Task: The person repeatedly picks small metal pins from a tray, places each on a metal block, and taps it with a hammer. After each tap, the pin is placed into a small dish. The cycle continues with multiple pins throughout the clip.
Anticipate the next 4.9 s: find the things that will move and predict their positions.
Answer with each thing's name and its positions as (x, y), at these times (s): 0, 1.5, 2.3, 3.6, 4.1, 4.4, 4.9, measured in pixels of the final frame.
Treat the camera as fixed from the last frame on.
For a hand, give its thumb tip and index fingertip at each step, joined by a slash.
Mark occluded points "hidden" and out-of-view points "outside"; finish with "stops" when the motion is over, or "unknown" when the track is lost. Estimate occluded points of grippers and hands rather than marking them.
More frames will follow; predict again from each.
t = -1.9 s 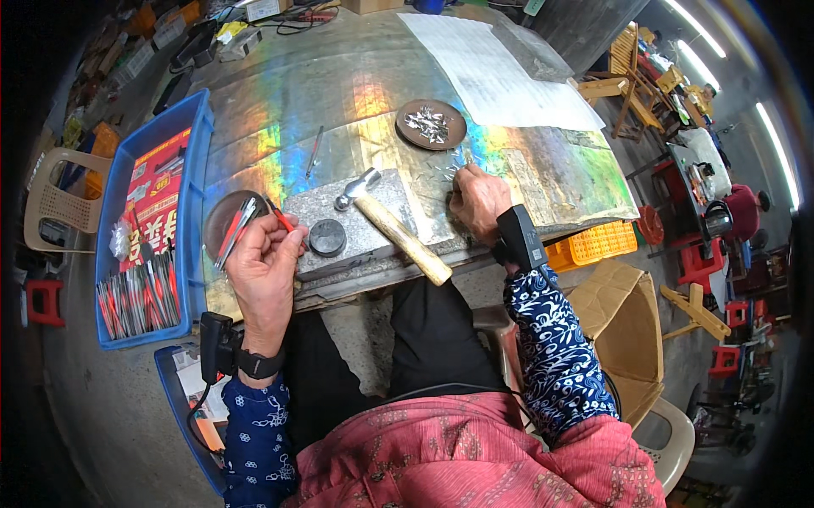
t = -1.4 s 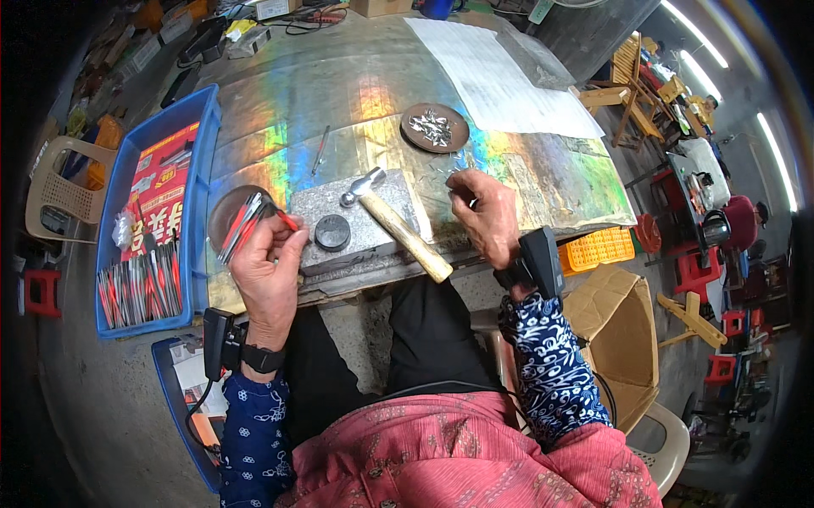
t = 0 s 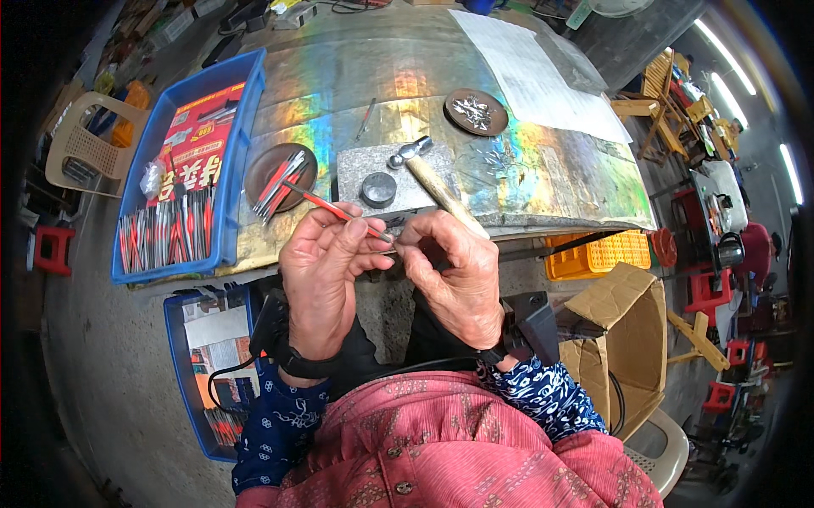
ball-peen hammer with wooden handle: (440, 192) (436, 186) (483, 152) (461, 158) (463, 178) (445, 186) (429, 186)
red and metal tweezers: (337, 212) (350, 161) (381, 174) (386, 176) (324, 161) (291, 170) (278, 177)
left hand: (354, 221)/(355, 209) (367, 175)/(365, 169) (381, 188)/(375, 173) (380, 188)/(376, 176) (343, 171)/(348, 166) (309, 181)/(312, 172) (278, 206)/(279, 203)
right hand: (409, 246)/(408, 239) (451, 227)/(458, 191) (501, 204)/(509, 171) (496, 212)/(492, 173) (479, 206)/(487, 178) (463, 220)/(466, 182) (445, 222)/(449, 187)

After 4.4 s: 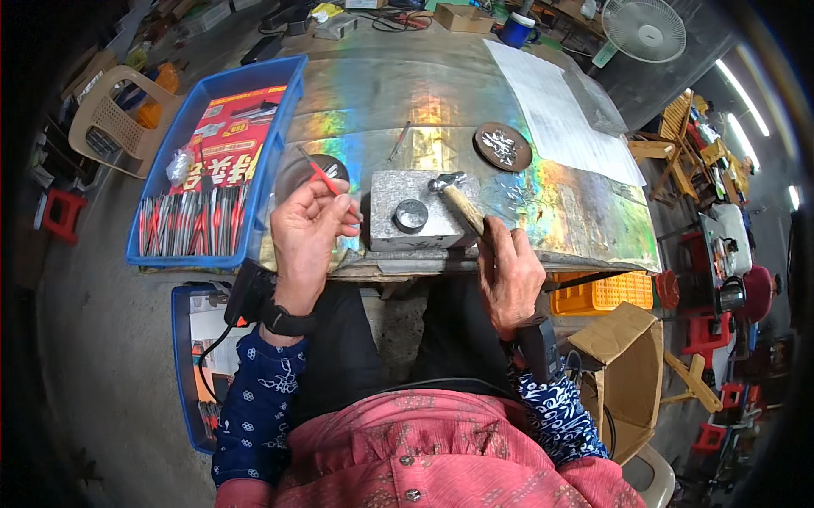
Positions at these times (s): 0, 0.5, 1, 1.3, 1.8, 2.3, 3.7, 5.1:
red and metal tweezers: (327, 182) (309, 186) hidden hidden hidden hidden hidden hidden
red and metal tweezers: hidden hidden hidden hidden hidden hidden (381, 193) (375, 222)
left hand: (344, 195)/(347, 187) (307, 214)/(307, 211) (243, 201)/(244, 193) (233, 220)/(223, 220) (234, 219)/(223, 217) (226, 216)/(215, 216) (386, 201)/(383, 192) (385, 228)/(392, 219)
right hand: (483, 250)/(491, 215) (466, 250)/(474, 217) (469, 251)/(479, 217) (469, 252)/(478, 217) (470, 251)/(477, 216) (467, 252)/(481, 225) (501, 200)/(503, 206) (434, 267)/(433, 250)

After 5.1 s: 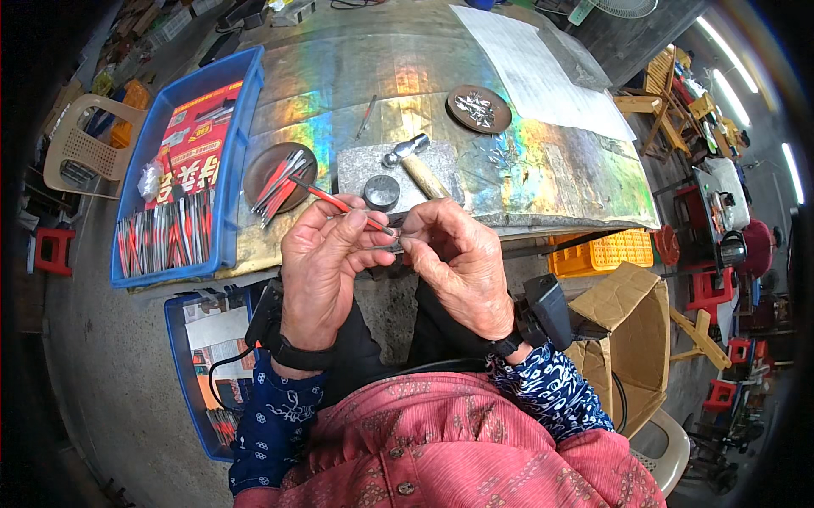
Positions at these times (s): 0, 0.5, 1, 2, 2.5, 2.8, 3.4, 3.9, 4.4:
ball-peen hammer with wooden handle: (432, 188) (432, 188) (432, 188) (432, 187) (449, 178) (481, 176) (465, 169) (465, 173) (468, 182)
red and metal tweezers: (341, 206) (340, 210) (338, 206) (351, 164) (382, 176) (388, 176) (386, 176) (387, 178) (318, 155)
left hand: (352, 211)/(359, 200) (357, 217)/(360, 204) (359, 214)/(364, 202) (369, 177)/(370, 171) (379, 191)/(377, 175) (384, 188)/(378, 176) (384, 186)/(378, 174) (380, 184)/(376, 172) (336, 162)/(342, 157)
right hand: (410, 246)/(407, 228) (407, 247)/(410, 231) (401, 238)/(409, 232) (448, 230)/(453, 191) (467, 212)/(472, 181) (510, 229)/(520, 187) (501, 230)/(499, 174) (505, 233)/(502, 186) (488, 215)/(493, 184)

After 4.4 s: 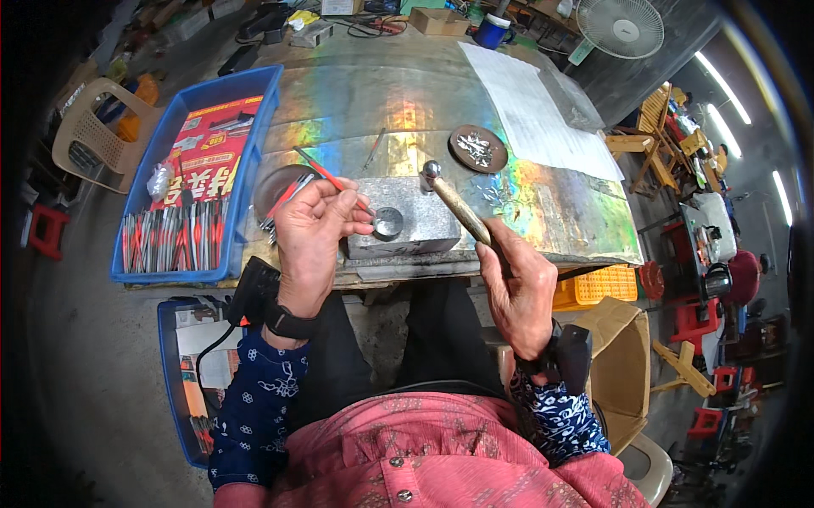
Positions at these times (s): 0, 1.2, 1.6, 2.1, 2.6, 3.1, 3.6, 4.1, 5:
ball-peen hammer with wooden handle: (468, 218) (433, 225) stops
red and metal tweezers: hidden hidden hidden hidden (189, 185) (307, 202) (349, 201) (354, 203) (359, 225)
small metal pin: hidden hidden hidden hidden hidden hidden hidden (484, 192) (406, 258)
left hand: (350, 190)/(355, 185) (281, 222)/(283, 217) (212, 234)/(204, 232) (207, 235)/(198, 240) (196, 226)/(192, 213) (319, 208)/(322, 200) (357, 208)/(356, 198) (356, 215)/(352, 202) (370, 236)/(377, 222)
right hand: (483, 249)/(489, 221) (442, 256)/(451, 220) (443, 257)/(451, 222) (439, 257)/(449, 225) (493, 218)/(497, 208) (495, 215)/(496, 212) (482, 208)/(486, 204) (487, 211)/(489, 196) (414, 265)/(418, 255)

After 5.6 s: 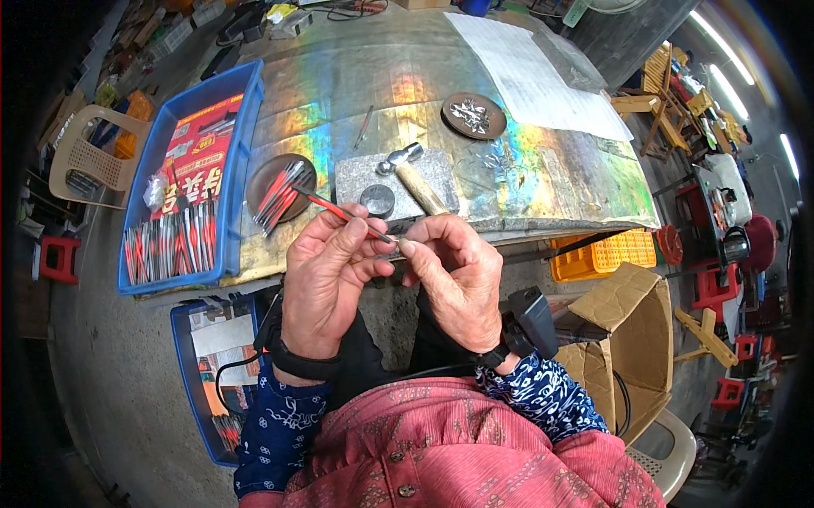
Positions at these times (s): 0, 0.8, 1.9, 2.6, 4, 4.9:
ball-peen hammer with wooden handle: (427, 198) (427, 198) (425, 197) (454, 181) (461, 184) (431, 197)
red and metal tweezers: (341, 213) (338, 210) (356, 179) (381, 189) (349, 168) (276, 188)
left hand: (350, 223)/(360, 210) (356, 217)/(359, 207) (367, 191)/(367, 187) (380, 199)/(376, 185) (362, 185)/(363, 176) (273, 216)/(274, 211)
right hand: (406, 242)/(411, 245) (397, 242)/(408, 235) (446, 238)/(447, 198) (491, 248)/(496, 205) (492, 228)/(496, 194) (451, 239)/(453, 195)

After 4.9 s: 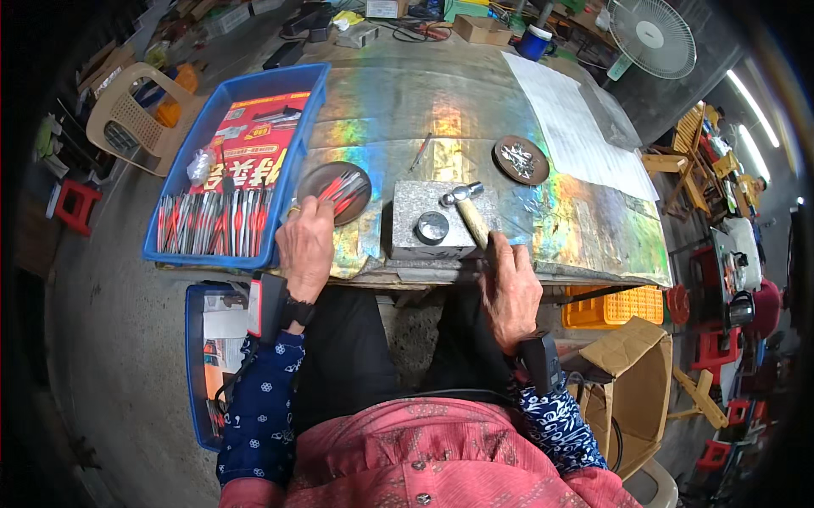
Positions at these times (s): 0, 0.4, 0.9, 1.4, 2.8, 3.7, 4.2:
red and metal tweezers: hidden hidden hidden hidden (376, 205) (394, 211) (400, 223)
small metal pin: hidden hidden hidden hidden hidden (540, 229) (462, 259)
left hand: (322, 218)/(324, 213) (323, 216)/(326, 208) (259, 227)/(247, 226) (247, 222)/(243, 224) (386, 213)/(387, 207) (401, 220)/(400, 213) (414, 230)/(416, 219)
right hand: (487, 272)/(497, 232) (484, 267)/(497, 234) (484, 267)/(498, 231) (482, 265)/(496, 236) (534, 230)/(537, 230) (541, 234)/(545, 228) (483, 276)/(476, 260)

